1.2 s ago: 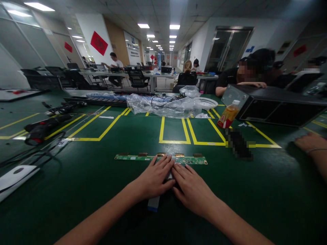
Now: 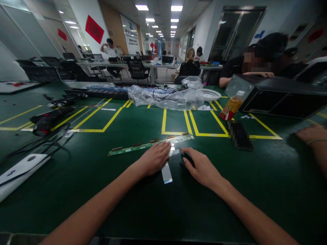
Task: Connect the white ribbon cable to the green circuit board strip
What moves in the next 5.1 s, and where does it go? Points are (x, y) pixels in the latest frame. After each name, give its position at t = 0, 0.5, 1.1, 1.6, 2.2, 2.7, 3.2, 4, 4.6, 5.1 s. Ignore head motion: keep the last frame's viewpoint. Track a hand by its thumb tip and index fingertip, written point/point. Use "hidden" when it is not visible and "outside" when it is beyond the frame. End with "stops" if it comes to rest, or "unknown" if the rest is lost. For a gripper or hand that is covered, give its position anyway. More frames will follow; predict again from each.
white ribbon cable: (167, 169) (167, 170) (168, 170) (168, 170) (164, 181) (167, 183) (168, 180) (166, 179) (169, 180) (129, 137)
green circuit board strip: (151, 145) (122, 148) (87, 151) (97, 148) (162, 149) (162, 150) (161, 150) (162, 150) (162, 149) (94, 151)
right hand: (184, 159)/(180, 153) (183, 161)/(179, 154) (181, 167)/(176, 152) (180, 167)/(175, 154) (177, 172)/(174, 157) (175, 174)/(174, 158) (175, 172)/(175, 156) (175, 170)/(175, 155) (185, 156)/(181, 147) (184, 157)/(179, 151)

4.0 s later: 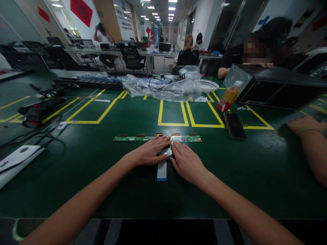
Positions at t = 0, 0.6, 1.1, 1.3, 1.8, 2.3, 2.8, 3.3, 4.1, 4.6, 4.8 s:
white ribbon cable: (162, 167) (165, 167) (125, 128) (133, 130) (165, 162) (167, 161) (164, 164) (163, 169) (162, 167) (131, 128) (127, 127)
green circuit board strip: (157, 139) (158, 138) (89, 141) (90, 139) (90, 139) (96, 136) (138, 133) (160, 139) (163, 137) (98, 138) (93, 138)
left hand: (169, 157)/(173, 142) (170, 154)/(177, 145) (120, 124)/(116, 121) (130, 127)/(124, 120) (152, 136)/(151, 129) (128, 127)/(120, 122) (159, 140)/(159, 129) (174, 157)/(177, 138) (171, 155)/(176, 144) (129, 125)/(121, 121) (125, 123)/(116, 119)
right hand: (171, 158)/(171, 145) (181, 144)/(177, 137) (180, 146)/(175, 141) (179, 147)/(175, 142) (177, 153)/(173, 143) (178, 154)/(175, 146) (175, 157)/(170, 148) (177, 157)/(172, 146) (179, 151)/(172, 145) (180, 149)/(175, 145) (179, 150)/(174, 147)

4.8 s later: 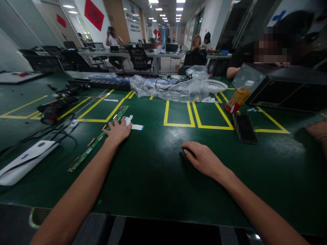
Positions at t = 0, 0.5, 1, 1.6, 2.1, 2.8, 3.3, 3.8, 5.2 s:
white ribbon cable: (134, 126) (173, 164) (173, 161) (172, 161) (169, 170) (171, 168) (171, 160) (134, 126) (171, 164)
green circuit board strip: (102, 135) (104, 134) (103, 135) (110, 134) (165, 140) (166, 139) (158, 136) (103, 134) (109, 132)
left hand: (131, 122)/(123, 118) (174, 155)/(177, 140) (125, 121)/(116, 119) (134, 125)/(128, 123) (175, 156)/(180, 143) (173, 162)/(181, 142) (172, 150)/(178, 139) (134, 123)/(129, 117) (135, 125)/(129, 121)
right hand: (185, 151)/(180, 148) (182, 157)/(178, 145) (180, 161)/(177, 145) (182, 159)/(178, 146) (178, 162)/(174, 148) (179, 161)/(175, 147) (186, 148)/(181, 138) (186, 149)/(182, 146) (182, 159)/(177, 148)

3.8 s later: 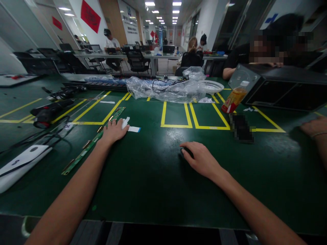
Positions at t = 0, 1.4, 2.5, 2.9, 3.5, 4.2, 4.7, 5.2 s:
white ribbon cable: (131, 128) (168, 166) (165, 168) (164, 168) (166, 168) (168, 162) (130, 130) (126, 127)
green circuit board strip: (98, 137) (104, 135) (159, 140) (161, 140) (160, 141) (153, 137) (99, 140) (95, 139)
left hand: (130, 125)/(125, 120) (131, 127)/(125, 123) (171, 159)/(175, 143) (170, 159)/(176, 143) (169, 158)/(176, 142) (172, 152)/(176, 141) (126, 125)/(120, 121) (121, 124)/(112, 121)
right hand: (183, 151)/(179, 147) (179, 161)/(174, 149) (177, 162)/(172, 149) (176, 162)/(170, 150) (177, 161)/(171, 149) (185, 149)/(178, 147) (181, 154)/(175, 153) (180, 155)/(175, 154)

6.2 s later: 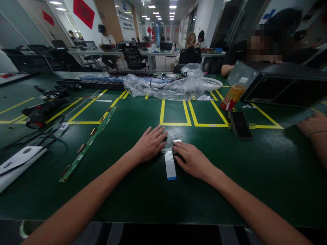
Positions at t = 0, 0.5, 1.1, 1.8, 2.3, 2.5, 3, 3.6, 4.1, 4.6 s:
white ribbon cable: (170, 163) (170, 164) (167, 169) (162, 170) (162, 169) (163, 169) (160, 170) (164, 168) (166, 167) (130, 128)
green circuit board strip: (92, 140) (93, 139) (134, 133) (159, 139) (159, 139) (158, 139) (158, 139) (158, 139) (157, 138) (97, 139)
left hand: (165, 143)/(167, 134) (118, 124)/(111, 124) (155, 137)/(153, 128) (172, 153)/(175, 141) (172, 155)/(175, 142) (171, 154)/(175, 142) (168, 155)/(173, 142) unknown
right hand: (177, 157)/(170, 148) (178, 156)/(172, 145) (175, 159)/(170, 150) (173, 161)/(168, 149) (173, 159)/(170, 146) (174, 159)/(170, 147) (174, 157)/(170, 150) (175, 160)/(170, 147) (180, 149)/(175, 138) (181, 150)/(175, 142)

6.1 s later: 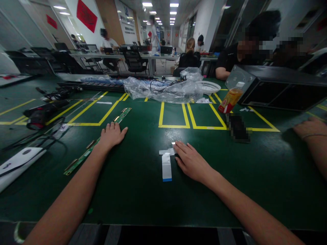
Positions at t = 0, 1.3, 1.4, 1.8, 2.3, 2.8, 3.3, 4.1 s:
white ribbon cable: (167, 164) (159, 171) (160, 171) (163, 172) (162, 172) (135, 133) (123, 128) (167, 167)
green circuit board strip: (101, 138) (158, 142) (158, 142) (157, 142) (159, 141) (103, 140) (87, 142) (87, 142)
left hand: (126, 127)/(117, 124) (167, 156)/(174, 146) (167, 157)/(174, 146) (167, 158)/(175, 146) (168, 158)/(178, 150) (130, 128)/(128, 123) (120, 124)/(111, 121) (134, 125)/(130, 122)
right hand: (177, 158)/(172, 146) (170, 163)/(170, 150) (170, 163)/(170, 149) (169, 163)/(171, 149) (178, 151)/(177, 149) (180, 149)/(178, 147) (179, 151)/(176, 147) (175, 160)/(173, 146)

